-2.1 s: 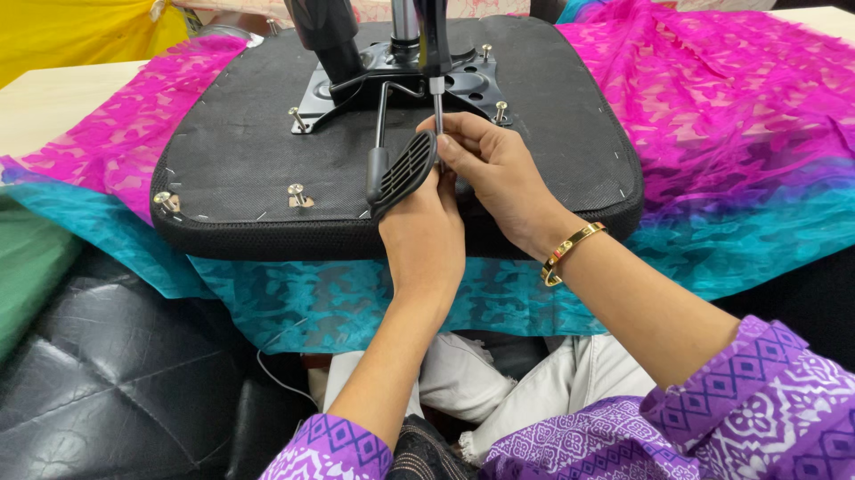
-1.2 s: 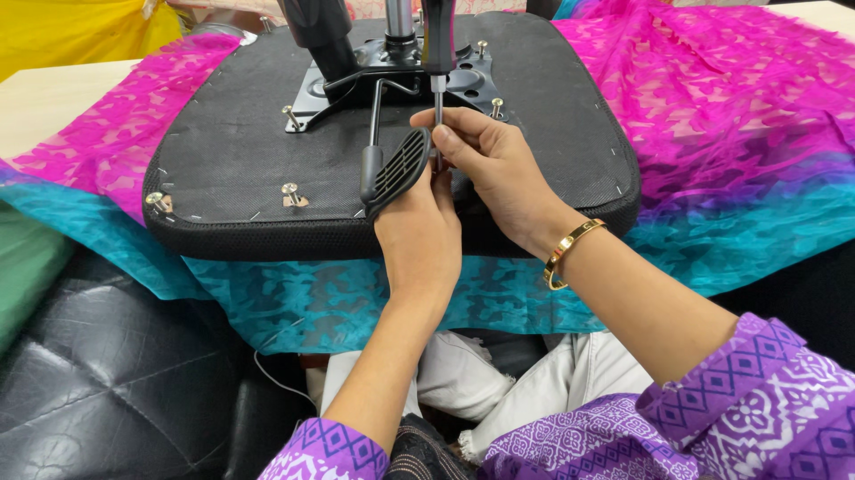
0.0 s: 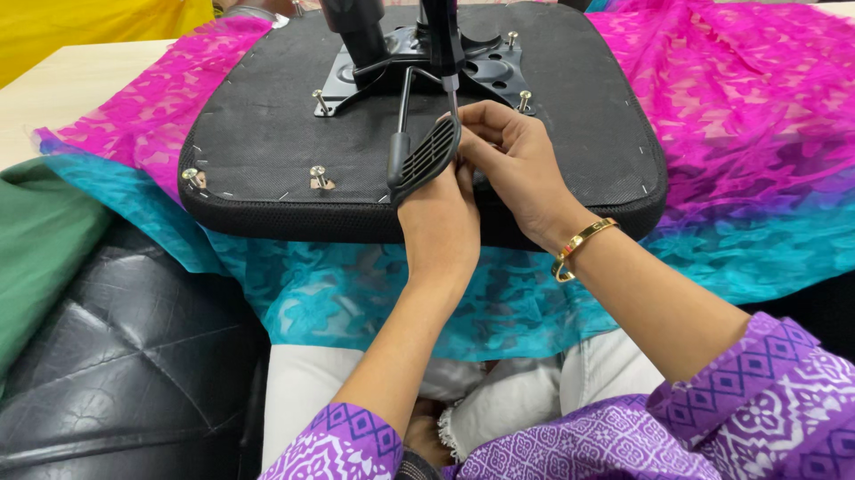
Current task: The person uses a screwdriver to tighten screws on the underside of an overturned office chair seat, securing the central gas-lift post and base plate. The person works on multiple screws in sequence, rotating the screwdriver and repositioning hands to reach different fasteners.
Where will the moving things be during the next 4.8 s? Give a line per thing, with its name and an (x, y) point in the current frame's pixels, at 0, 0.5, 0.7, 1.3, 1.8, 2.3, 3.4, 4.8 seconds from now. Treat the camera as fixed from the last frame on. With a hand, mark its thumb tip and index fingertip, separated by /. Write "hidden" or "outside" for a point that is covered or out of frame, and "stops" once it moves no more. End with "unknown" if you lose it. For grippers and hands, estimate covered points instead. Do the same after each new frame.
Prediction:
black-handled screwdriver: (446, 53) (465, 53) (446, 52) (445, 57) (443, 51) (464, 52) (479, 23) (467, 22)
silver screw: hidden hidden hidden hidden hidden (464, 189) (465, 171) hidden
left hand: (463, 158)/(457, 146) (482, 173)/(466, 158) (462, 169)/(458, 145) (475, 167)/(460, 150) (465, 170)/(460, 151) (480, 190)/(454, 168) (470, 168)/(464, 171) (474, 184)/(463, 170)
right hand: (454, 129)/(442, 123) (460, 133)/(452, 122) (448, 134)/(446, 122) (459, 138)/(447, 121) (462, 124)/(439, 115) (463, 137)/(457, 124) (434, 42)/(461, 22) (470, 9)/outside

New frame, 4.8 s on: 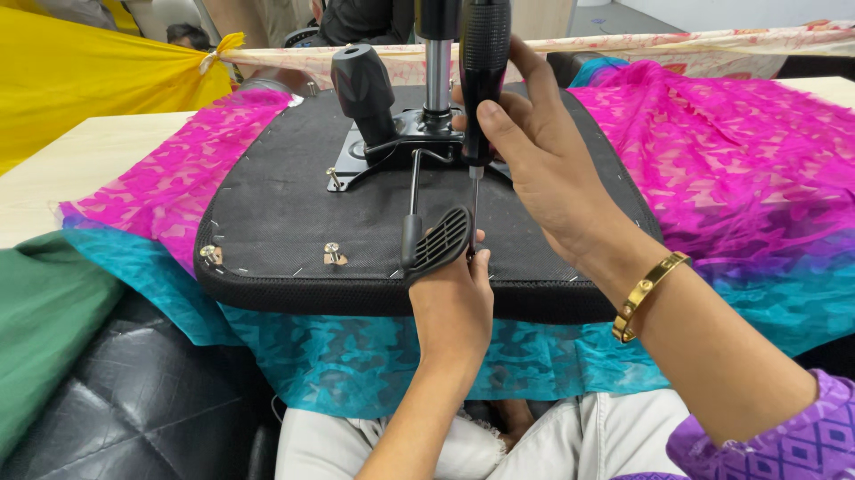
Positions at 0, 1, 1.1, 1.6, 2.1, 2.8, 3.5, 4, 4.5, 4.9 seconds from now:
black-handled screwdriver: (480, 117) (456, 123) (458, 125) (471, 123) (448, 123) (490, 134) (481, 137) (478, 132) (479, 101) (484, 103)
left hand: (483, 251)/(473, 238) (478, 239)/(467, 242) (477, 240)/(462, 237) (477, 236)/(461, 231) (478, 237)/(463, 234) (471, 236)/(469, 225) (474, 236)/(469, 231) (506, 300)/(497, 240) (519, 76)/(443, 27) (515, 86)/(494, 53)
right hand: (483, 110)/(499, 39) (420, 146)/(462, 127) (421, 145)/(461, 124) (460, 152)/(461, 118) (426, 159)/(460, 133) (472, 209)/(461, 171) (466, 216)/(458, 195) (474, 201)/(458, 202) (471, 214)/(452, 199) (475, 209)/(460, 200)

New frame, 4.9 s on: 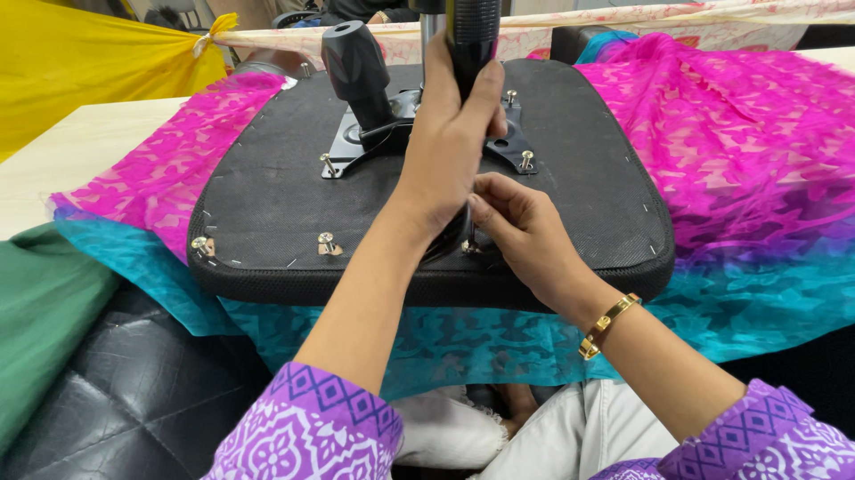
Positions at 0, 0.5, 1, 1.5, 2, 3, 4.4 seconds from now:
black-handled screwdriver: (473, 88) (467, 106) (477, 56) (501, 105) (488, 97) (485, 113) (457, 110)
left hand: (504, 70)/(483, 34) (523, 57)/(530, 90) (584, 42)/(432, 10) (572, 82)/(562, 90) (538, 76)/(512, 60) (529, 101)/(493, 107) (478, 119)/(492, 126)
right hand: (467, 201)/(451, 191) (466, 206)/(450, 200) (475, 218)/(475, 219) (465, 222)/(459, 210) (463, 217)/(452, 204) (460, 221)/(459, 220) (511, 95)/(515, 42)

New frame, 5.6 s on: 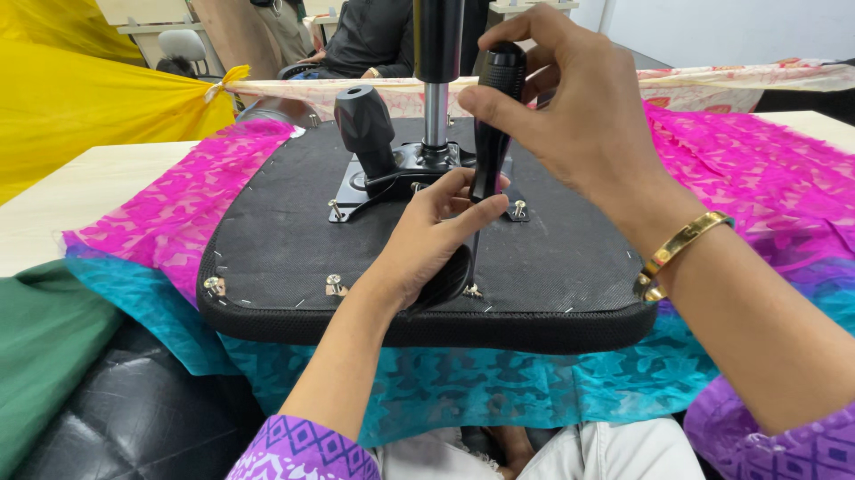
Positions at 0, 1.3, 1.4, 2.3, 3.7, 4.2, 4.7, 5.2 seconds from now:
black-handled screwdriver: (488, 160) (558, 178) (561, 184) (509, 288) (502, 256) stops
left hand: (503, 203)/(507, 189) (368, 281)/(364, 275) (407, 325)/(396, 317) (486, 347)/(444, 276) (476, 280)/(472, 275) (486, 277)/(466, 285) stops
right hand: (470, 95)/(494, 38) (536, 158)/(601, 95) (529, 177)/(568, 125) (504, 302)/(503, 250) (490, 264)/(506, 244) stops

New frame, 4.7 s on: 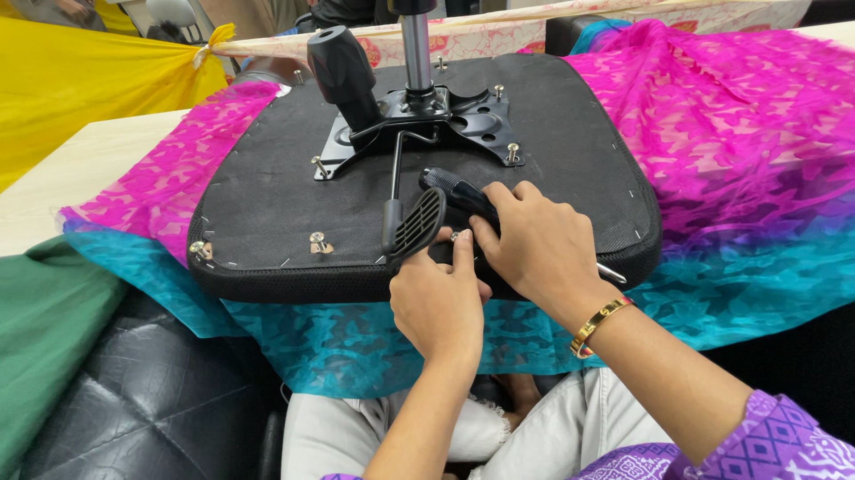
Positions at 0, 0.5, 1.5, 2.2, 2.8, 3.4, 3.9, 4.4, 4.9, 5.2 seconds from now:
black-handled screwdriver: (486, 208) (486, 208) (485, 208) (488, 210) (455, 211) (423, 197) (423, 197) (467, 202) (449, 192) (512, 161)
left hand: (465, 231)/(450, 235) (466, 229)/(448, 239) (462, 233)/(453, 238) (462, 235)/(452, 236) (467, 254)/(420, 240) (467, 268)/(397, 245) (462, 270)/(398, 243) (470, 267)/(442, 261) (458, 237)/(455, 276) (453, 238)/(446, 240)
right hand: (475, 221)/(496, 200) (475, 222)/(496, 203) (475, 222)/(494, 201) (476, 222)/(497, 201) (456, 241)/(442, 214) (455, 252)/(455, 236) (447, 251)/(459, 242) (459, 226)/(462, 190) (483, 204)/(477, 187) (487, 165)/(502, 177)

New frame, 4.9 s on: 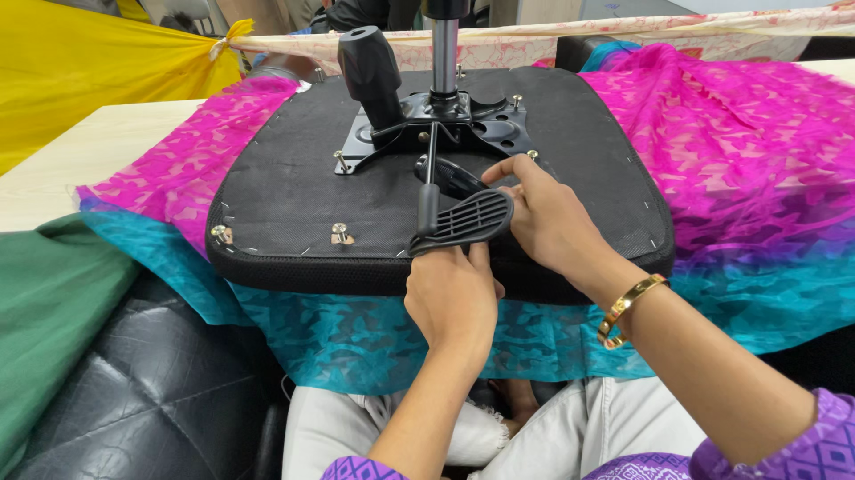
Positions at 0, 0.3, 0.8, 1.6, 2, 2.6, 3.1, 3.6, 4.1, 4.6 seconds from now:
black-handled screwdriver: (474, 187) (541, 159) (525, 91) (504, 79) (500, 80) (496, 105) (489, 94) (487, 94) (464, 109) (491, 98)
left hand: (484, 229)/(477, 268) (479, 230)/(471, 233) (488, 233)/(481, 236) (495, 228)/(487, 245) (495, 214)/(497, 250) (492, 220)/(497, 235) (493, 220)/(496, 238) (491, 222)/(498, 236) (492, 222)/(496, 254) (491, 223)/(491, 240)
right hand: (507, 201)/(501, 184) (517, 162)/(528, 175) (477, 60)/(523, 17) (473, 61)/outside (478, 73)/outside (456, 122)/(487, 105) (474, 112)/(479, 93) (476, 111)/(466, 87) (435, 139)/(476, 114) (466, 116)/(481, 85)

